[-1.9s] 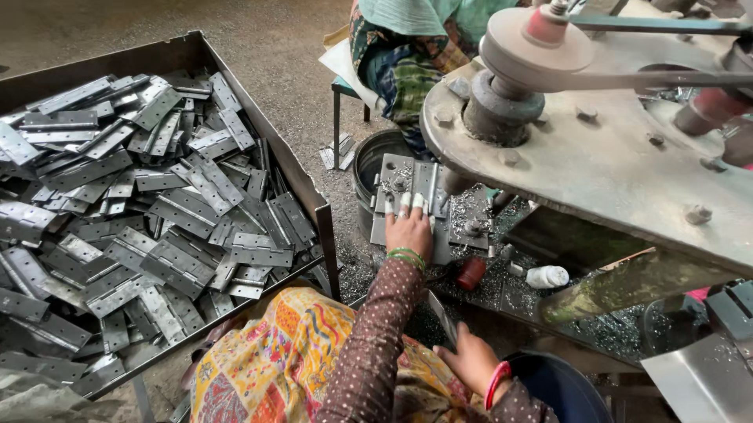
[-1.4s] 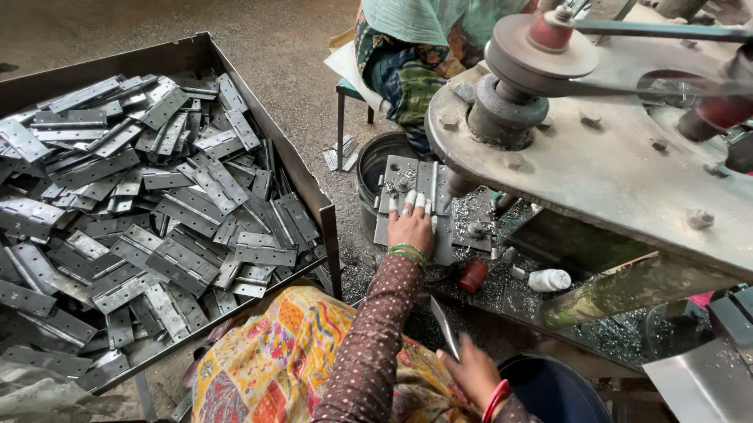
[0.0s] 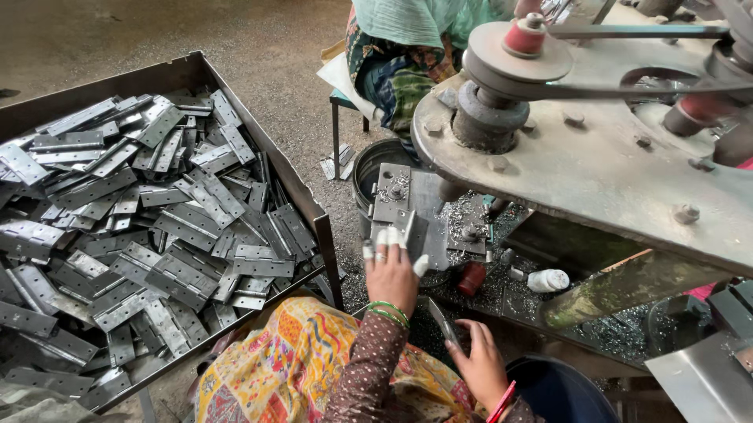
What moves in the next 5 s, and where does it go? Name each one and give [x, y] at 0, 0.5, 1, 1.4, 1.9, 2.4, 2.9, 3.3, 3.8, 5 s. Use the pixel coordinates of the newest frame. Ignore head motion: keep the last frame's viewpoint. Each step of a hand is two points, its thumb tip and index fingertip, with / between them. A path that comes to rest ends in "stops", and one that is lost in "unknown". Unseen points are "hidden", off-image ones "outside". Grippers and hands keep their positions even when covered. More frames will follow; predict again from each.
steel butt hinge: [408, 231] [425, 228] [422, 227] [426, 214] [428, 209] [430, 198] stops
steel butt hinge: hidden hidden hidden hidden hidden hidden hidden hidden [276, 239] [428, 230]
metal lever handle of the drilling machine: [444, 323] [441, 340] [436, 340] [445, 321] [446, 324] [444, 333] [444, 340] [453, 334] [463, 338] [448, 336]
left hand: [422, 259]/[399, 244] [429, 261]/[421, 243] [421, 260]/[415, 248] [425, 254]/[420, 247] [427, 250]/[422, 242] [428, 244]/[424, 232] [430, 239]/[426, 233] [308, 256]/[283, 249] [282, 246]/[257, 240] [432, 272]/[424, 255]
right hand: [449, 342]/[460, 322] [436, 360]/[451, 339] [435, 361]/[450, 342] [440, 355]/[459, 340] [441, 355]/[460, 333] [438, 359]/[460, 337] [436, 364]/[452, 351] [455, 352]/[463, 363] [455, 361]/[466, 358] [439, 359]/[458, 342]

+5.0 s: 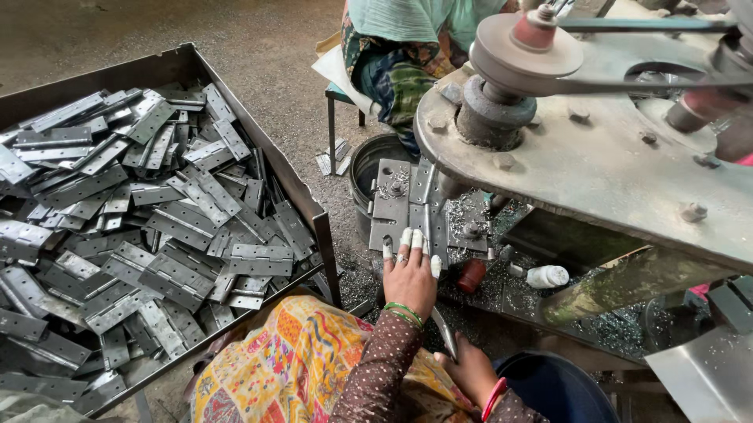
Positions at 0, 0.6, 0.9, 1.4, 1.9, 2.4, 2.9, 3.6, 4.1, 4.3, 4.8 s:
steel butt hinge: [426, 227] [426, 225] [424, 217] [423, 214] [427, 211] [428, 204] [423, 191] [424, 188] [425, 191] [421, 214] [422, 247]
metal lever handle of the drilling machine: [445, 333] [436, 336] [441, 321] [440, 322] [442, 330] [440, 336] [437, 331] [437, 318] [438, 330] stops
left hand: [430, 269]/[421, 252] [427, 264]/[419, 247] [422, 255]/[417, 243] [421, 250]/[415, 236] [425, 248]/[420, 236] [424, 241]/[420, 228] [420, 224]/[416, 217] [419, 223]/[416, 219] [417, 226]/[415, 223] [416, 265]/[414, 255] [427, 263]/[425, 253]

